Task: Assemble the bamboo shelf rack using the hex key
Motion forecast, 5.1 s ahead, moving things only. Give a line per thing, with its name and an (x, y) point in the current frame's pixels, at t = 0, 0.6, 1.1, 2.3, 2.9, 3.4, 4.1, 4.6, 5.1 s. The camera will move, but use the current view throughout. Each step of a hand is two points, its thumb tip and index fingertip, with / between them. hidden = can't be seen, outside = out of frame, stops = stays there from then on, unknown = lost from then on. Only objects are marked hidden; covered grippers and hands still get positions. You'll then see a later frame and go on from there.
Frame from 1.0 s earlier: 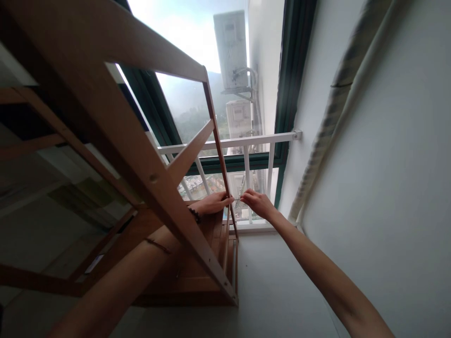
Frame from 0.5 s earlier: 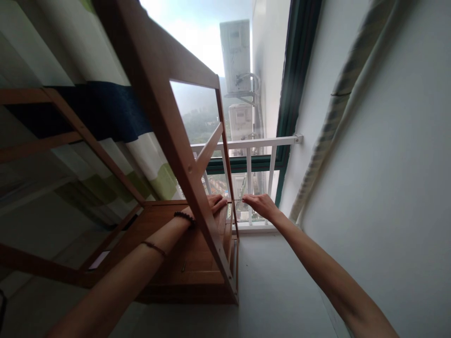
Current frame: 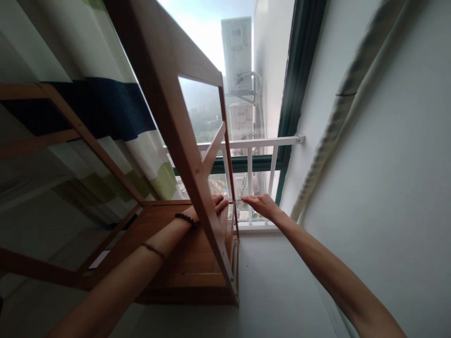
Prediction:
bamboo shelf rack: (180, 240) (180, 240) (180, 240) (174, 244) (159, 246) (174, 243) (169, 249) (179, 247) (182, 253)
metal hex key: (238, 200) (241, 199) (261, 209) hidden (191, 261) hidden hidden hidden (217, 264)
small dark screw: (185, 269) (185, 269) (185, 269) hidden (122, 273) (60, 290) hidden hidden hidden
left hand: (228, 201)/(223, 206) (206, 216)/(211, 202) (197, 222)/(200, 208) (172, 279)/(181, 273) (99, 288)/(118, 268) (27, 295)/(42, 285) (90, 277)/(103, 272) (120, 284)/(133, 282) (125, 284)/(135, 283)
right hand: (247, 202)/(241, 201) (245, 202)/(241, 204) (261, 214)/(260, 214) (248, 331)/(251, 336) (146, 295)/(152, 288) (143, 259)/(149, 256) (129, 244)/(144, 233) (143, 258)/(156, 242) (174, 253)/(181, 239)

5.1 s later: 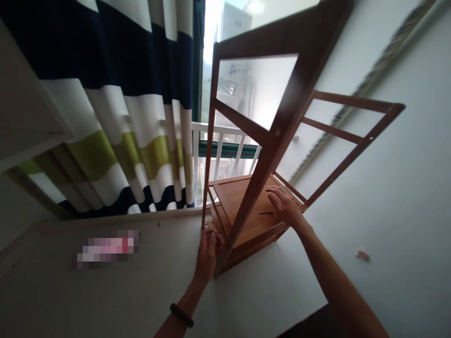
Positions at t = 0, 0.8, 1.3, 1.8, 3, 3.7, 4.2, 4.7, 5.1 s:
bamboo shelf rack: (250, 207) (252, 203) (257, 207) (266, 206) (261, 207) stops
left hand: (216, 232)/(218, 233) (197, 195)/(199, 196) unknown
right hand: (271, 196)/(265, 191) (308, 198)/(303, 195) (318, 203)/(310, 201) (310, 206)/(326, 194) (226, 178)/(231, 187) stops

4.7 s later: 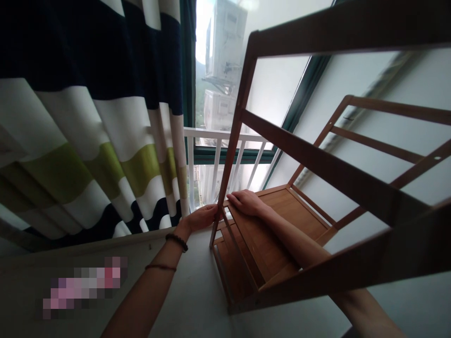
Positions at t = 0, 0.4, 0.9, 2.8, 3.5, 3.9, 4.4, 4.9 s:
left hand: (220, 208)/(224, 214) (218, 207)/(223, 213) (217, 205)/(222, 210) (218, 209)/(214, 209) (219, 210)/(215, 209) (219, 210)/(216, 208) (218, 208)/(217, 205) (222, 207)/(226, 214)

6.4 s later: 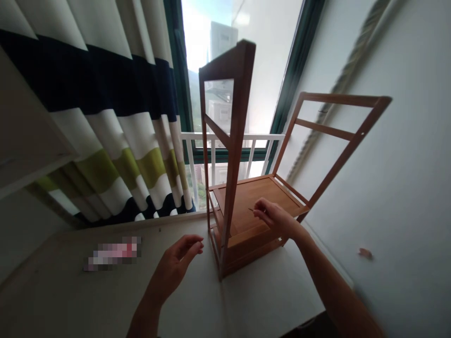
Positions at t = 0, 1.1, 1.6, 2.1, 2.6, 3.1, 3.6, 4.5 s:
metal hex key: (253, 210) (221, 252) (188, 206) (197, 189) stops
left hand: (202, 245)/(205, 243) (221, 254)/(223, 266) (184, 207)/(186, 203) (191, 188)/(194, 189) (192, 190)/(194, 191) (193, 190)/(194, 191) (192, 191)/(193, 190) (194, 195)/(194, 194)
right hand: (253, 214)/(253, 214) (237, 253)/(229, 251) (222, 195)/(220, 191) (210, 182)/(214, 192) (209, 191)/(209, 192) (211, 189)/(209, 192) stops

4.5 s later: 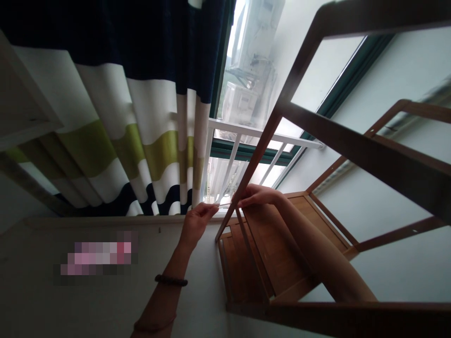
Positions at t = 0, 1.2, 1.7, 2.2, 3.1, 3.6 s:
right hand: (240, 207)/(232, 204) (261, 226)/(248, 206) (250, 218)/(239, 206) unknown

